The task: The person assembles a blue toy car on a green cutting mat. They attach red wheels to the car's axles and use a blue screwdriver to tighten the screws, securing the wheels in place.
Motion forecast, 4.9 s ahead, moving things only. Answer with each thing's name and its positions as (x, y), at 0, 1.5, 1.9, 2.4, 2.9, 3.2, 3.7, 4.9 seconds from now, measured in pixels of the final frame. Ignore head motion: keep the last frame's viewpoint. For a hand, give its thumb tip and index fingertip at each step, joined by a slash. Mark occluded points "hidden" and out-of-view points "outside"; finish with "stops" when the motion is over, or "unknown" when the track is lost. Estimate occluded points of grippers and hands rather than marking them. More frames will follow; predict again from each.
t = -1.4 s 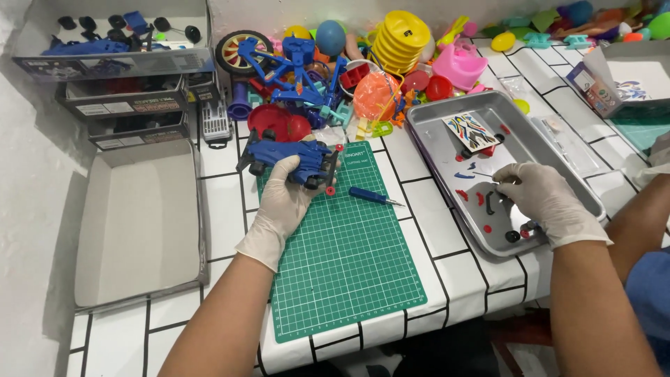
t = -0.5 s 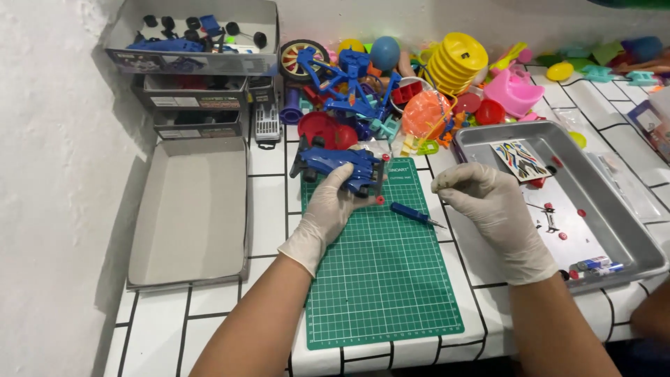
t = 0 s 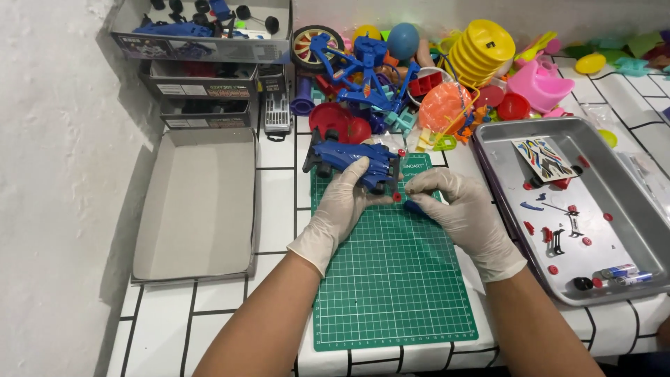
left hand: (371, 160)/(371, 150) (379, 160)/(371, 152) (381, 163)/(372, 152) stops
right hand: (408, 196)/(411, 188) (404, 197)/(401, 193) (405, 201)/(405, 199) (404, 205)/(405, 200) (402, 201)/(401, 192) (411, 199)/(408, 183) (402, 200)/(400, 192) (404, 205)/(401, 199)

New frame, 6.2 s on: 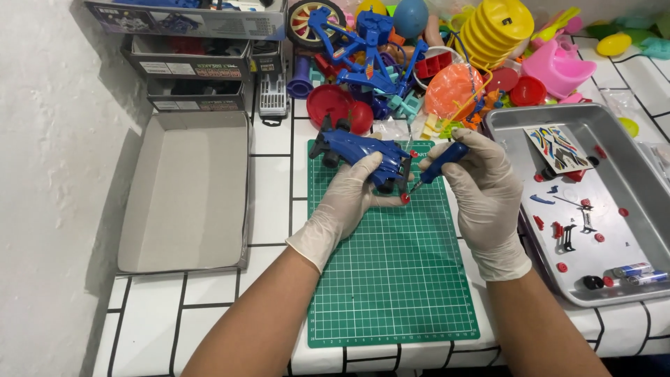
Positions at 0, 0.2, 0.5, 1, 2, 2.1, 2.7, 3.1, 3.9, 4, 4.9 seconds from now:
blue toy car: (362, 156) (361, 156) (361, 156) (361, 156) (363, 157) (363, 157) (362, 157) (363, 157) (377, 179) (369, 172) (369, 170)
blue screwdriver: (439, 165) (438, 166) (437, 166) (439, 164) (434, 168) (434, 169) (435, 165) (465, 155) (435, 200) (437, 201) hidden
left hand: (380, 153)/(388, 142) (380, 153)/(385, 139) (380, 153)/(386, 139) (380, 153)/(386, 139) (381, 153)/(385, 140) (381, 154)/(384, 138) (387, 151)/(383, 148) (392, 150)/(385, 145) (385, 169)/(382, 165) (374, 163)/(371, 158) (376, 163)/(372, 154)
right hand: (447, 167)/(458, 137) (444, 168)/(456, 138) (444, 170)/(455, 141) (446, 162)/(456, 134) (433, 171)/(443, 138) (432, 172)/(442, 137) (416, 162)/(442, 132) (470, 139)/(492, 113) (438, 165)/(435, 161) (437, 173)/(428, 165) (404, 216)/(405, 197)

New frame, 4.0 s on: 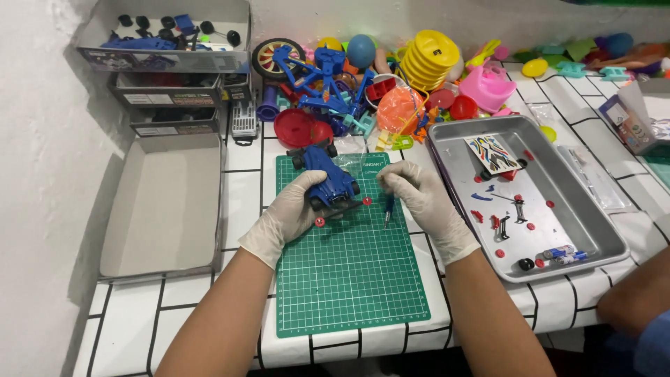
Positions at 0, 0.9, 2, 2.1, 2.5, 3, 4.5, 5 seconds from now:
blue toy car: (328, 180) (327, 178) (327, 179) (329, 182) (331, 186) (336, 188) (342, 197) (342, 198)
small red wheel: (499, 253) (499, 253) (499, 253) (499, 253) (477, 229) (444, 192) (368, 152) (367, 153)
left hand: (330, 172)/(330, 169) (331, 171)/(331, 165) (334, 163)/(333, 163) (326, 170)/(341, 167) (330, 177)/(343, 172) (336, 177)/(347, 177) (359, 194)/(360, 189) (348, 190)/(358, 185)
right hand: (385, 178)/(378, 172) (359, 216)/(359, 200) (475, 203)/(476, 190) (502, 223)/(496, 224) (499, 254)/(503, 255) (442, 198)/(443, 184) (366, 157)/(371, 141) (368, 159)/(369, 146)

